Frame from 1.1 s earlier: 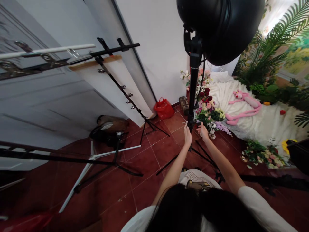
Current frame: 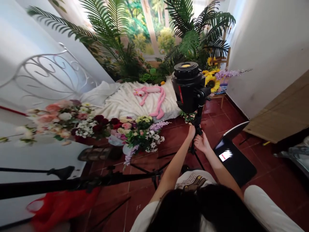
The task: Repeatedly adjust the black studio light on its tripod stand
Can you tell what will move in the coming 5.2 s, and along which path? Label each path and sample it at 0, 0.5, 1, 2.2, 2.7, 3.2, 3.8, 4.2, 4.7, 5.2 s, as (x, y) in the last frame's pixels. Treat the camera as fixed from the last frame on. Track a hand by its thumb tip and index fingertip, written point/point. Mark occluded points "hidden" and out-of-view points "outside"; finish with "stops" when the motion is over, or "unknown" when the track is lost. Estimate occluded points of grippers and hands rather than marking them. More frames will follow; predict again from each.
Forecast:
black LED studio light with red stripe on tripod stand: (189, 89) (189, 89) (189, 88) (190, 53) (192, 54) stops
right hand: (201, 131)/(201, 137) (197, 133)/(204, 136) (194, 128)/(200, 122) (190, 109)/(195, 112) (199, 137)/(204, 135) (201, 129)/(203, 138) (198, 135)/(203, 138) (197, 131)/(205, 137) (198, 131)/(204, 138) (198, 134)/(201, 141)

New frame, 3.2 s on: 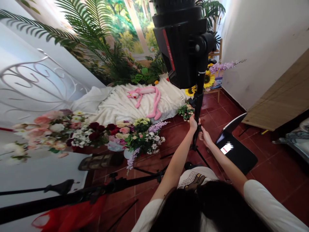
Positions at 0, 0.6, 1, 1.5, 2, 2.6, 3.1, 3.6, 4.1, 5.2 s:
left hand: (193, 112)/(198, 119) (192, 113)/(198, 119) (192, 112)/(198, 119) (192, 112)/(199, 120) (188, 131)/(193, 132) (127, 193)/(130, 189) (122, 181)/(115, 182) (119, 181)/(115, 181) (120, 181)/(115, 182) (122, 183)/(114, 182)
right hand: (201, 125)/(204, 134) (198, 132)/(204, 134) (197, 128)/(205, 133) (197, 127)/(204, 133) (198, 130)/(202, 137) (173, 142)/(178, 143) (110, 175)/(126, 172) unknown

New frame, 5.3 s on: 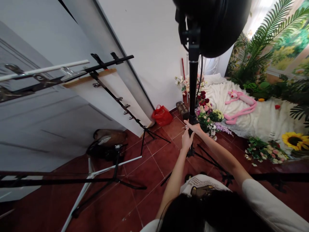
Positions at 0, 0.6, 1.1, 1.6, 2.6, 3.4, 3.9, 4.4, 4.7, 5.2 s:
black studio light with dome reflector on tripod stand: (194, 37) (194, 25) (193, 24) (192, 28) (192, 29) (193, 34) (200, 105) stops
right hand: (183, 121)/(187, 123) (183, 111)/(186, 114) (197, 126)/(194, 124) (196, 123)/(196, 122) (194, 122)/(196, 122) (196, 120)/(195, 125) (205, 129)/(204, 131) (242, 162)/(241, 161) (263, 182)/(261, 179) (282, 187)/(276, 195)

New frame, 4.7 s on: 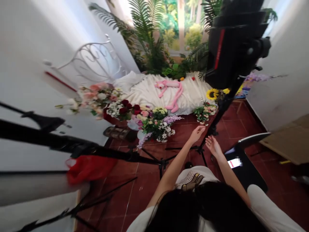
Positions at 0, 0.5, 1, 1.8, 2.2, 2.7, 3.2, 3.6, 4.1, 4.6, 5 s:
black LED studio light with red stripe on tripod stand: (233, 50) (227, 51) (226, 50) (226, 52) (232, 66) (215, 89) (215, 88) (218, 87) stops
left hand: (204, 129)/(205, 128) (216, 127)/(215, 125) (214, 125)/(214, 125) (214, 125)/(215, 125) (218, 130)/(215, 124) (217, 130)/(214, 122) (214, 127)/(214, 122) stops
right hand: (211, 137)/(209, 137) (217, 133)/(218, 140) (217, 132)/(218, 139) (219, 107)/(228, 97) (215, 106)/(220, 103) (212, 121)/(215, 118) (212, 121)/(214, 118) (216, 130)/(220, 125) (218, 132)/(219, 134) (217, 134)/(221, 135) (214, 134)/(220, 133)

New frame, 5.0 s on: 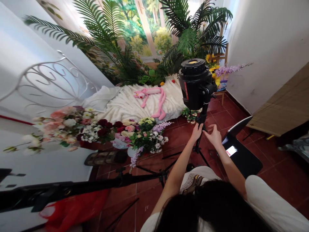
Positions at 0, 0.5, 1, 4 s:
black LED studio light with red stripe on tripod stand: (196, 85) (195, 84) (190, 101) (190, 101)
left hand: (202, 124)/(203, 121) (202, 123)/(203, 122) (174, 152)/(177, 153) (115, 183)/(115, 176)
right hand: (204, 131)/(209, 128) (205, 129)/(210, 128) (195, 137)/(198, 138) outside/(19, 200)

